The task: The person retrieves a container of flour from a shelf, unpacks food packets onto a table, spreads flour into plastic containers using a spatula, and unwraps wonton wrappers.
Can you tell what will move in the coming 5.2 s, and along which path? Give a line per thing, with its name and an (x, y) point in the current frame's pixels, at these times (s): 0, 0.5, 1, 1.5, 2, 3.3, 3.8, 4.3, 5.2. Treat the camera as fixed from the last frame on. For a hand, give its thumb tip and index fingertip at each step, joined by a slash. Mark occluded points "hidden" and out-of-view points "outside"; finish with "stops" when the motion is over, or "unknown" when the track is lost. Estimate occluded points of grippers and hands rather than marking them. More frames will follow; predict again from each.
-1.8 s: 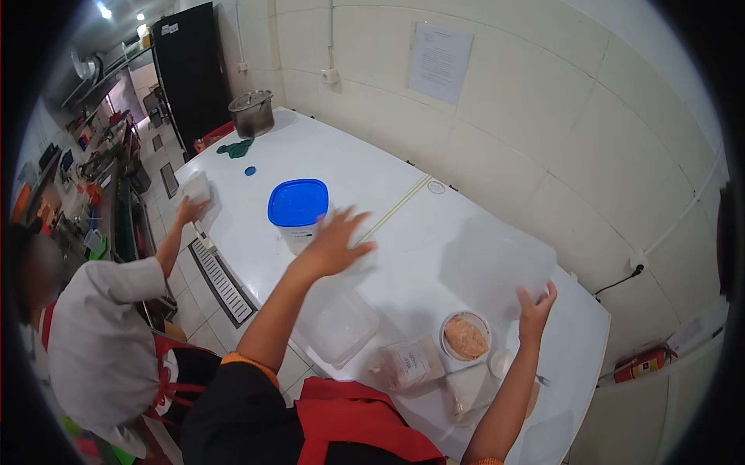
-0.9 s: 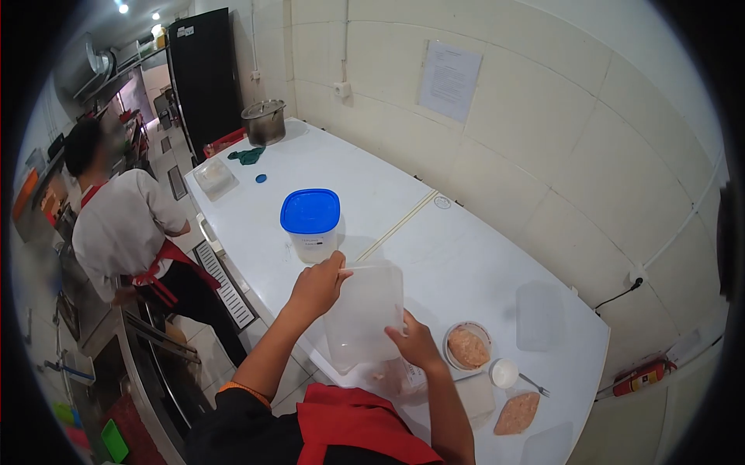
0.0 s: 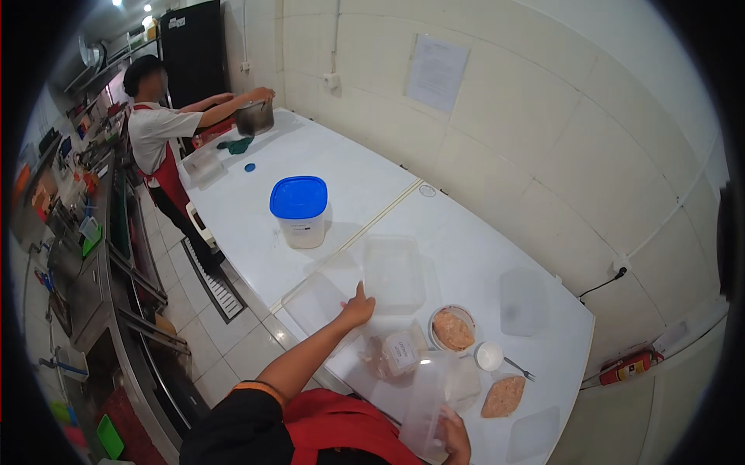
clear rectangular plastic container: (392, 274) (399, 267) (355, 254) (343, 250) (352, 256) (387, 236) stops
clear rectangular plastic container: hidden hidden hidden hidden hidden hidden (73, 335) (295, 332) (320, 325)
clear rectangular plastic container: (431, 405) (388, 358) (402, 307) (417, 270) (342, 307) hidden (402, 357) (392, 349) (372, 349)
left hand: (373, 301)/(356, 283) (364, 252)/(363, 246) (313, 237)/(305, 236) (294, 240)/(294, 248) (320, 227)/(316, 227) unknown
right hand: (439, 418)/(436, 408) (388, 380)/(392, 361) (405, 330)/(408, 313) (418, 291)/(419, 280) (351, 327)/(355, 319) unknown

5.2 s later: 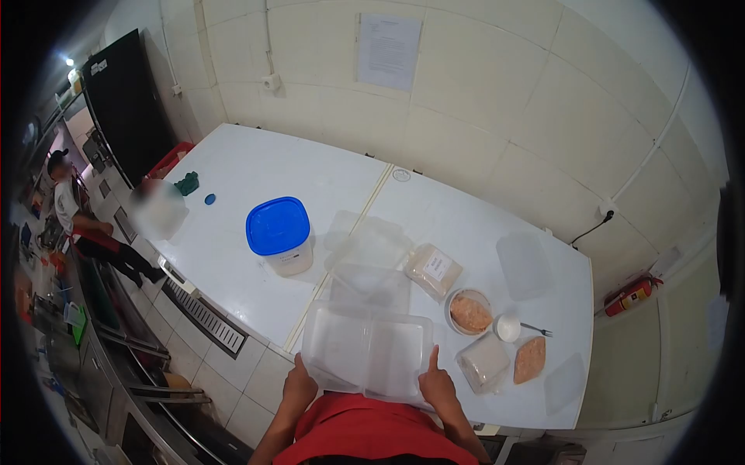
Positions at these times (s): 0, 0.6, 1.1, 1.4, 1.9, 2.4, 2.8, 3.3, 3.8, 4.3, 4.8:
tall plastic flour tub with bag liner: (286, 250) (286, 250) (286, 250) (286, 250) (286, 250) (282, 254) (270, 309) (273, 314) (265, 312) (269, 299) (265, 299)
blue plastic lid: (277, 226) (277, 226) (277, 226) (277, 226) (277, 226) (277, 240) (264, 295) (260, 303) (247, 300) (400, 244) (360, 279)
clear rectangular plastic container: (338, 346) (337, 326) (328, 334) (344, 328) (344, 338) stops
clear rectangular plastic container: (399, 358) (403, 352) (392, 330) (407, 334) (405, 348) (405, 348) (405, 348) (405, 348) (405, 348) (405, 348) hidden
left hand: (308, 378)/(299, 354) (301, 349)/(299, 329) (288, 360)/(282, 343) (312, 349)/(305, 329) (267, 277)/(245, 265) (254, 240)/(249, 232) (241, 287)/(241, 274) (239, 294)/(237, 281) (222, 298)/(240, 288) (247, 303)/(232, 294) (236, 284)/(233, 285)
right hand: (424, 377)/(441, 348) (436, 365)/(442, 338) (415, 351)/(430, 332) (434, 353)/(444, 336) (442, 357)/(465, 339) (457, 357)/(469, 342) (350, 319)/(349, 311) (223, 275)/(235, 269) (223, 254)/(236, 259) (424, 217)/(429, 231) (352, 239)/(354, 231)

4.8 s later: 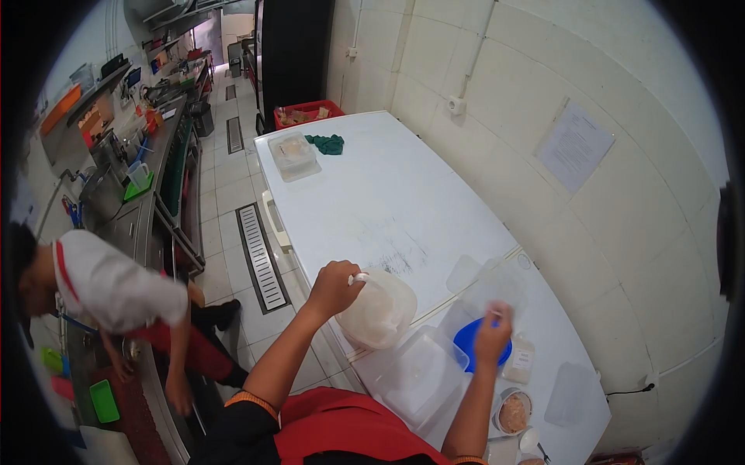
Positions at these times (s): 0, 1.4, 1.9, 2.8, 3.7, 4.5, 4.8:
tall plastic flour tub with bag liner: (376, 310) (371, 306) (375, 313) (376, 309) (379, 308) (373, 346) (370, 359)
yellow-green spatula: (348, 291) (348, 291) (355, 292) (420, 330) (445, 319) (425, 339) (422, 347)
left hand: (361, 281)/(357, 280) (381, 347)/(374, 342) (379, 353)/(377, 345) (352, 290)/(361, 281) (356, 299)/(366, 269) (343, 343)/(354, 316) (344, 368)/(347, 317)
right hand: (489, 308)/(493, 302) (382, 281)/(382, 277) (354, 286)/(361, 289) (373, 345)/(383, 324) (396, 340)/(418, 303) (403, 354)/(408, 333) (400, 363)/(412, 348)

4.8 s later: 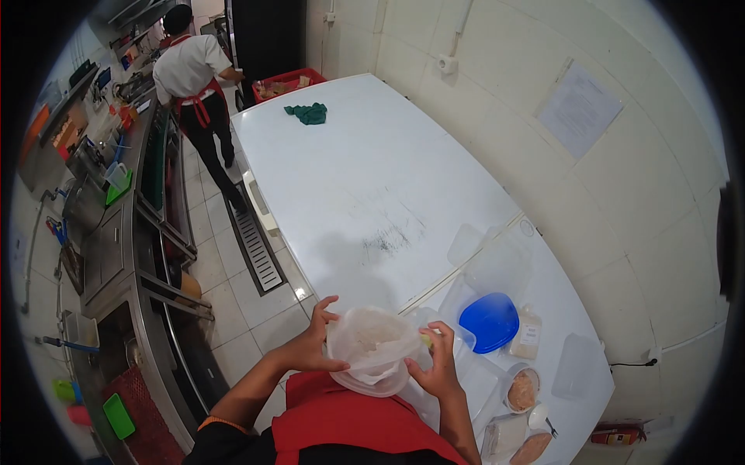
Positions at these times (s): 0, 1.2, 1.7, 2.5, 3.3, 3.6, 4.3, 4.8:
tall plastic flour tub with bag liner: (372, 350) (371, 358) (373, 352) (380, 349) (382, 345) (384, 344) (380, 330) (381, 322)
yellow-green spatula: (428, 341) (426, 386) (423, 385) (423, 397) (428, 391) (432, 381) (435, 368) (429, 363)
left hand: (345, 366)/(344, 309) (331, 390)/(350, 394) (337, 385)/(352, 386) (353, 388)/(361, 391) (352, 380)/(368, 386) (354, 378)/(365, 383) (355, 368)/(352, 369) (353, 357)/(345, 360)
right hand: (405, 357)/(417, 340) (403, 399)/(401, 391) (390, 394)/(402, 389) (406, 394)/(404, 392) (394, 393)/(396, 383) (403, 387)/(402, 379) (404, 370)/(410, 368) (398, 364)/(404, 360)

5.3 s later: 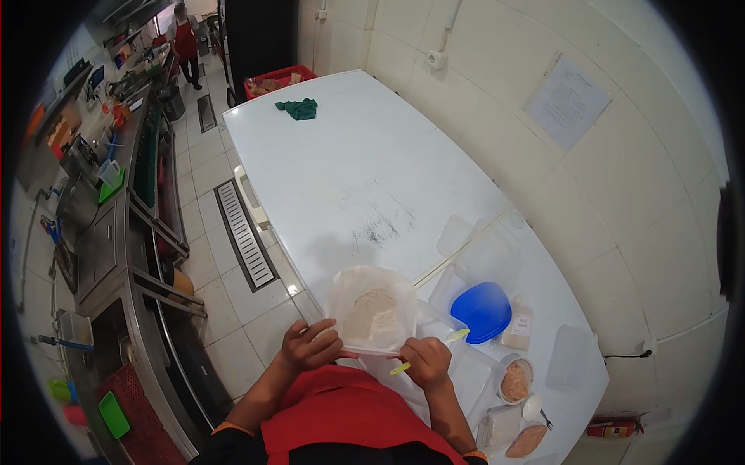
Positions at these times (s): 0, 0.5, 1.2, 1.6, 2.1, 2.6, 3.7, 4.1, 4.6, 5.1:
tall plastic flour tub with bag liner: (372, 312) (374, 308) (376, 301) (378, 302) (373, 305) (368, 303) (371, 301) (370, 299) (393, 326) (394, 334)
yellow-green spatula: (430, 352) (427, 349) (423, 336) (424, 335) (418, 337) (412, 338) (420, 367) (501, 393) (433, 360) (409, 340)
left hand: (356, 351)/(330, 348) (360, 344)/(338, 338) (376, 332)/(362, 321) (362, 338)/(361, 325) (344, 328)/(342, 326) (336, 322)/(332, 322) (312, 313)/(317, 305) (335, 289)/(329, 283) (375, 311)/(366, 301) (392, 330)/(384, 319)
right hand: (398, 352)/(404, 349) (399, 339)/(407, 339) (408, 318)/(414, 317) (397, 330)/(398, 324) (390, 332)/(394, 327) (384, 333)/(387, 326) (409, 356)/(413, 342) (530, 379)/(525, 379) (460, 372)/(448, 367) (423, 340)/(412, 338)

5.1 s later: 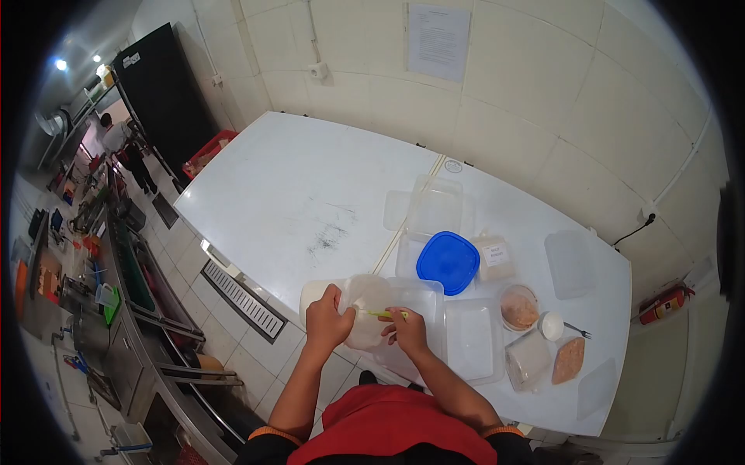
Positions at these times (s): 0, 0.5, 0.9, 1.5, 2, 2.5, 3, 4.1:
tall plastic flour tub with bag liner: (349, 310) (356, 304) (357, 304) (344, 298) (321, 273) stops
yellow-green spatula: (382, 314) (443, 314) (402, 309) (436, 311) (424, 345) (434, 304) (408, 337) (393, 328)
clear rectangular plastic container: (414, 316) (414, 316) (414, 316) (414, 316) (414, 316) (407, 327) (403, 332) (393, 338)
left hand: (349, 308)/(339, 302) (353, 298)/(342, 290) (354, 299)/(343, 291) (319, 291)/(315, 285) (299, 287)/(295, 290) (382, 342)/(372, 338) (378, 349)/(374, 344) (369, 358)/(370, 344)
right hand: (392, 308)/(385, 311) (468, 315)/(463, 314) (420, 310)/(415, 310) (458, 314)/(452, 311) (434, 342)/(436, 340) (442, 314)/(444, 314) (424, 325)/(423, 328) (409, 324)/(412, 325)

